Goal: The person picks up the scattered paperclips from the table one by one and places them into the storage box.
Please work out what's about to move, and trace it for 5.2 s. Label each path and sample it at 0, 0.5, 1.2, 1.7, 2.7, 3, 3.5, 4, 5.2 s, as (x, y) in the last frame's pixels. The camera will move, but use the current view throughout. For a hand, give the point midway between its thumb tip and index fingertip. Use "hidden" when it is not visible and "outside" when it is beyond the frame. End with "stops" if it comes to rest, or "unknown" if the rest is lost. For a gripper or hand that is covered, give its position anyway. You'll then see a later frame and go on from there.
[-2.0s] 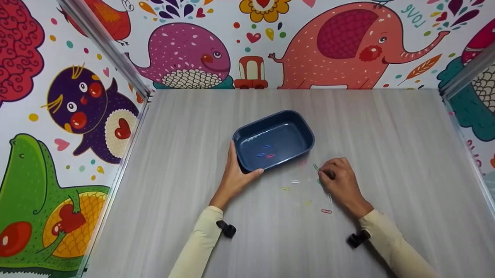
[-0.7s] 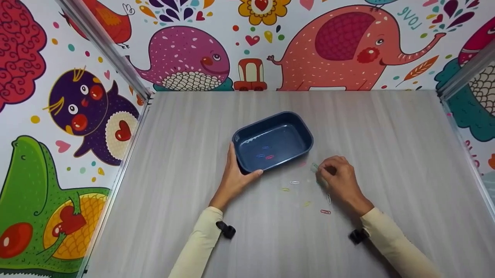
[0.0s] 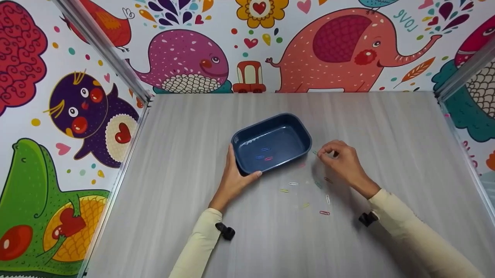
green paperclip: (314, 153) (308, 148) (290, 151) (279, 150) (267, 151) stops
right hand: (319, 159) (309, 154) (291, 153) (282, 154) (269, 153) (269, 152) (274, 152) (294, 148) (325, 174)

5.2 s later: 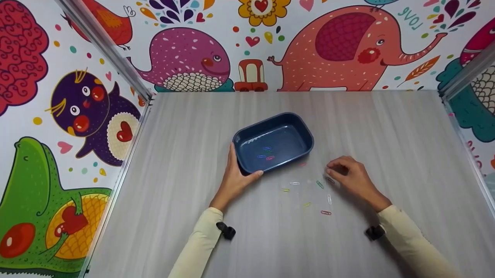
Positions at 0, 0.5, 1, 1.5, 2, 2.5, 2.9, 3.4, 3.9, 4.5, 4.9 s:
orange-red paperclip: (329, 179) (329, 179) (328, 179) (328, 180) (328, 178) (329, 179) (329, 179) (331, 170) (326, 162) (319, 158) (315, 154)
right hand: (327, 173) (331, 182) (333, 185) (332, 185) (332, 185) (333, 186) (333, 186) (335, 178) (332, 171) (324, 165) (318, 160)

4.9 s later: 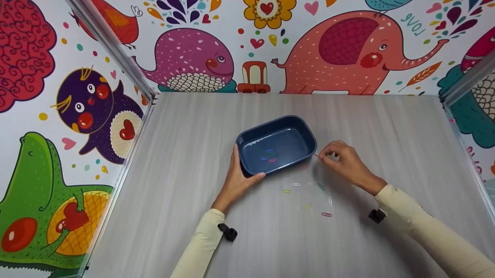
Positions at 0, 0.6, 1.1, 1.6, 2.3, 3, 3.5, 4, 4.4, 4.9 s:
orange-red paperclip: (316, 156) (306, 151) (298, 147) (290, 145) (277, 141) (270, 146) (270, 150) stops
right hand: (319, 162) (308, 156) (299, 152) (292, 149) (280, 143) (271, 147) (273, 150) (275, 148) (280, 154) (289, 167)

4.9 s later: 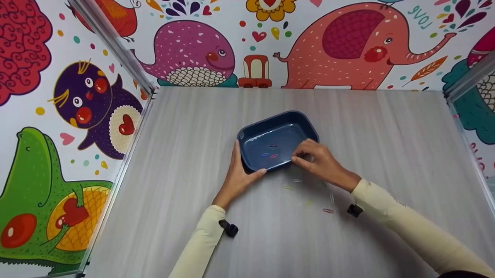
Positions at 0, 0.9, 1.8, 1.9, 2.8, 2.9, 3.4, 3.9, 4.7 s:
right hand: (291, 163) (307, 169) (308, 166) (308, 166) (309, 167) stops

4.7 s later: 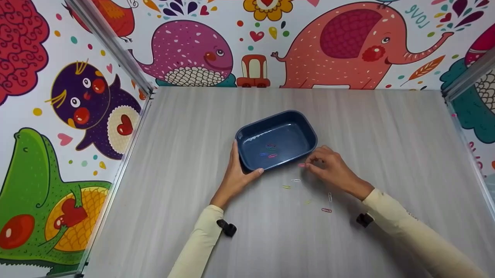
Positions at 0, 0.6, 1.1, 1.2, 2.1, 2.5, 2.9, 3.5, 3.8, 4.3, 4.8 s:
pink paperclip: (303, 164) (299, 160) (297, 155) (296, 154) (290, 145) (287, 145) (285, 145) (283, 140) stops
right hand: (305, 170) (302, 165) (300, 159) (300, 158) (292, 148) (288, 147) (286, 147) (284, 141) (283, 140) (282, 139) (288, 146)

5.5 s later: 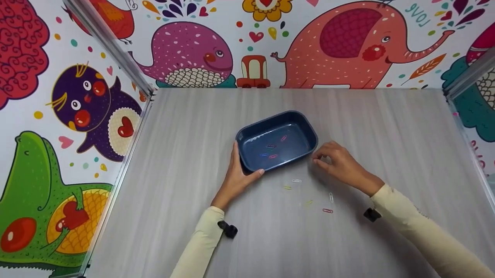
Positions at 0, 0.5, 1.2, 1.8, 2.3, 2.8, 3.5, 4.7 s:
right hand: (313, 165) (320, 176) (327, 182) (332, 184) (331, 188) (326, 189) stops

